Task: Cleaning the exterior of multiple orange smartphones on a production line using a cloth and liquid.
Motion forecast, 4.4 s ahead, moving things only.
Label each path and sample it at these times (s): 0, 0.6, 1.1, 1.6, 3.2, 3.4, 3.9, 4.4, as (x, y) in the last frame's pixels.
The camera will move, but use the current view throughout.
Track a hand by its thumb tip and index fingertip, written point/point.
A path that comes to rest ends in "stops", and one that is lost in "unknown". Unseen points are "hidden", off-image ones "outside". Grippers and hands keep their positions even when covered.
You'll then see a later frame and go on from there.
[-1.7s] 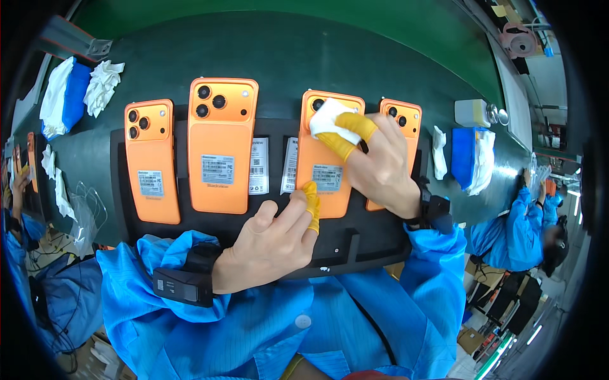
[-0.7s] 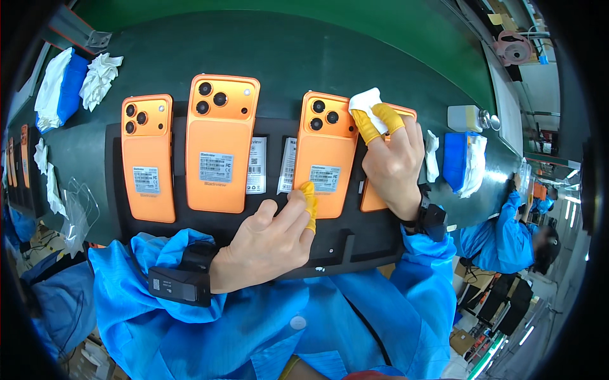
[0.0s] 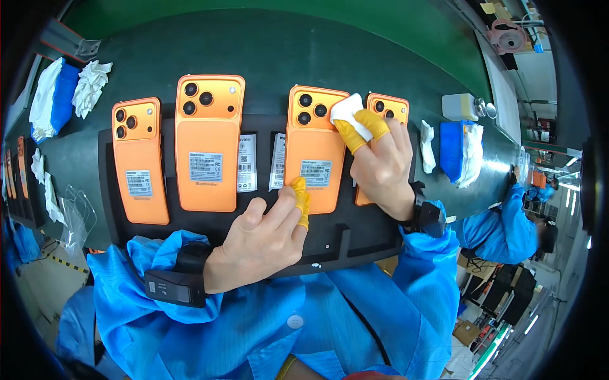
white cleaning cloth: (347, 111) (347, 111) (333, 101) (327, 119) (436, 97) (478, 95) (474, 95) (500, 127)
right hand: (354, 144)/(345, 124) (351, 146)/(343, 126) (343, 136)/(331, 117) (335, 159)/(325, 133) (436, 118)/(435, 93) (471, 106)/(475, 86) (468, 108)/(471, 90) (505, 147)/(505, 140)

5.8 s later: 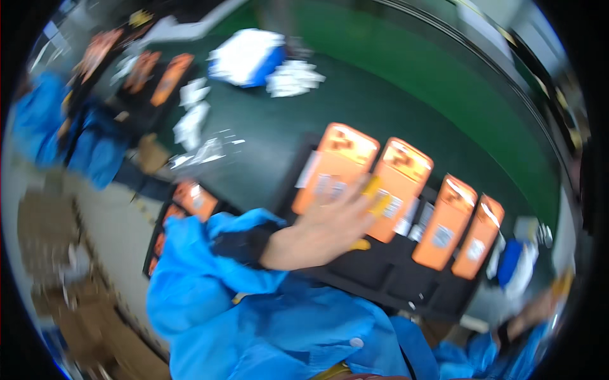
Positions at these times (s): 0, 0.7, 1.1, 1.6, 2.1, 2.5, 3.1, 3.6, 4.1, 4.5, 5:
white cleaning cloth: hidden (403, 158) (405, 166) (401, 168) (400, 177) (409, 176) (412, 170) (405, 161) (404, 176) (410, 171) (416, 174)
left hand: (361, 244)/(378, 210) (362, 248)/(359, 240) (366, 248)/(360, 243) (364, 250)/(360, 244) (366, 248)/(359, 244) (368, 246)/(360, 244) (367, 246)/(359, 244) (368, 247)/(360, 244) (368, 248)/(361, 243) (366, 248)/(362, 242) (365, 247)/(364, 238)
right hand: (550, 270)/(557, 260) (407, 185)/(404, 169) (406, 194)/(403, 176) (404, 204)/(402, 186) (403, 210)/(399, 191) (409, 206)/(407, 187) (416, 202)/(409, 181) (407, 192)/(403, 173) (406, 209)/(403, 191) (414, 202)/(409, 183) (418, 204)/(413, 183)

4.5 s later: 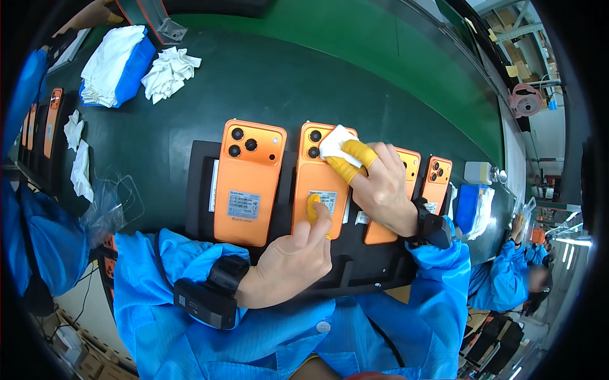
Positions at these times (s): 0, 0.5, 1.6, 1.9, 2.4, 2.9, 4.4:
white cleaning cloth: (337, 143) (345, 145) (353, 146) (362, 133) (337, 161) (347, 144) (348, 165)
right hand: (349, 177)/(339, 158) (354, 178)/(344, 158) (358, 181)/(349, 159) (366, 171)/(363, 155) (345, 200)/(336, 176) (353, 184)/(348, 160) (352, 197)/(344, 173)

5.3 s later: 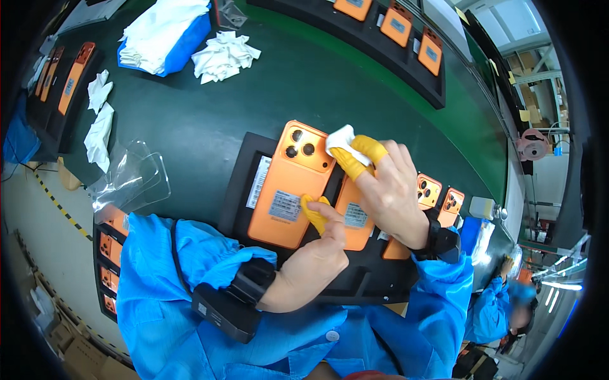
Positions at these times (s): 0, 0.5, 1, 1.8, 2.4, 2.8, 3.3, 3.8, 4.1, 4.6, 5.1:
white cleaning cloth: (341, 142) (310, 129) (318, 151) (318, 153) (317, 146) (322, 159) (333, 138) (328, 160) (335, 164) (339, 159) (386, 187)
left hand: (315, 235)/(308, 222) (324, 234)/(318, 215) (326, 238)/(318, 218) (323, 230)/(320, 213) (320, 232)/(317, 214) (323, 234)/(316, 218) (318, 233)/(313, 216) (320, 235)/(315, 217) (318, 236)/(314, 216) (315, 235)/(311, 216) (307, 238)/(300, 236)
right hand: (355, 178)/(347, 155) (323, 183)/(317, 149) (325, 207)/(317, 167) (324, 204)/(320, 168) (326, 198)/(320, 162) (323, 211)/(324, 180) (344, 180)/(338, 155) (328, 207)/(330, 178) (341, 205)/(337, 181) (342, 199)/(341, 176) (390, 219)/(385, 194)

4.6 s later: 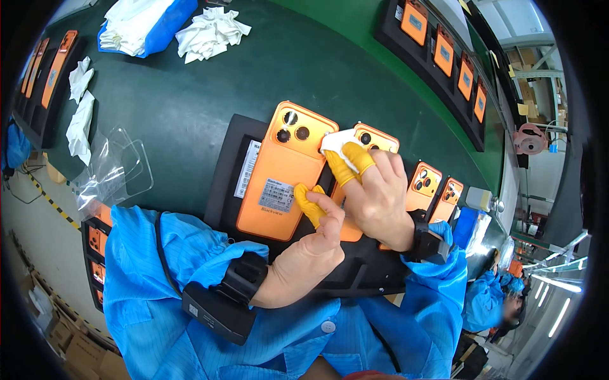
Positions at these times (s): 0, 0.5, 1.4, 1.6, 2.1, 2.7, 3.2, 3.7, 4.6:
white cleaning cloth: (338, 143) (387, 175) (362, 172) (362, 167) (431, 164) (418, 194) (438, 199) (418, 203) (441, 198)
black tray of four orange phones: (355, 221) (355, 221) (355, 221) (355, 221) (355, 221) (355, 221) (355, 216) (346, 211) (325, 210)
left hand: (310, 225)/(307, 205) (302, 228)/(295, 226) (308, 245)/(302, 243) (302, 242)/(301, 239) (336, 271)/(358, 255) (340, 277)/(345, 256) (324, 292)/(336, 279) (349, 283)/(362, 267) (343, 279)/(347, 269)
right hand: (340, 187)/(339, 162) (389, 208)/(386, 183) (363, 206)/(363, 187) (365, 207)/(362, 186) (428, 191)/(429, 177) (410, 219)/(413, 203) (429, 221)/(433, 210) (412, 228)/(416, 216) (433, 219)/(436, 208)

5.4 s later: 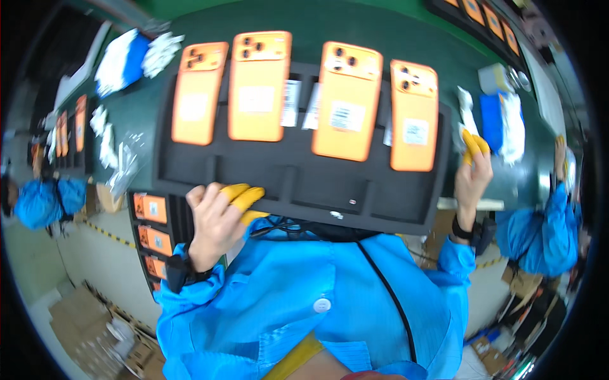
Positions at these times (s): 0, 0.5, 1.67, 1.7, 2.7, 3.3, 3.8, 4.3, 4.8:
white cleaning cloth: (464, 135) (468, 99) (516, 120) (517, 118) hidden hidden hidden hidden hidden
black tray of four orange phones: (298, 142) (301, 68) outside stops
black tray of four orange phones: (162, 247) (162, 247) (162, 247) (162, 247) (171, 249) (170, 280) (147, 191) (310, 121) (362, 90)
left hand: (254, 212)/(256, 191) (289, 141)/(287, 124) (284, 85)/(291, 66) (269, 98)/(274, 79) (181, 254)/(190, 246) (188, 303)/(180, 297) (169, 245)/(161, 222) (308, 192)/(320, 183) (268, 198)/(311, 111)
right hand: (469, 156)/(466, 135) (472, 118)/(468, 94) (509, 128)/(518, 122) (511, 129)/(519, 123) (490, 109)/(506, 97) unknown

